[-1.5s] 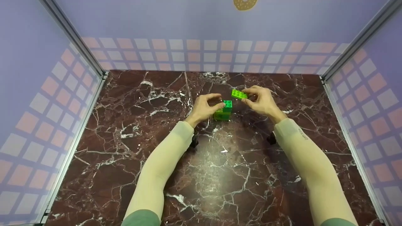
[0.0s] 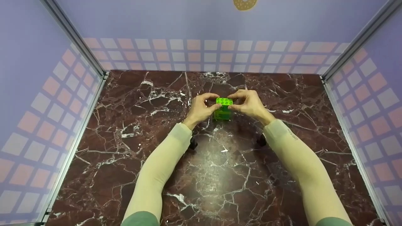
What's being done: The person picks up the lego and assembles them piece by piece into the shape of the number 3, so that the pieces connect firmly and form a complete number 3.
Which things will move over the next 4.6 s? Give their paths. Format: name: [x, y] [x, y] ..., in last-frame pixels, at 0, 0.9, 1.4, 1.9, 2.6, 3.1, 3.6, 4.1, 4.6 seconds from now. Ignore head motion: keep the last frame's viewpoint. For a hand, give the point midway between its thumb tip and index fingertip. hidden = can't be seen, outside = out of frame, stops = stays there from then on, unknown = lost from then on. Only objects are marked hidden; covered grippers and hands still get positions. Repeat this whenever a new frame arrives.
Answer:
lime green 2x4 lego brick: [224, 102] [224, 102] [224, 103] [224, 102] [223, 94] [223, 91] [222, 92] [222, 93] [221, 95]
left hand: [218, 98] [218, 100] [217, 102] [215, 107] [214, 102] stops

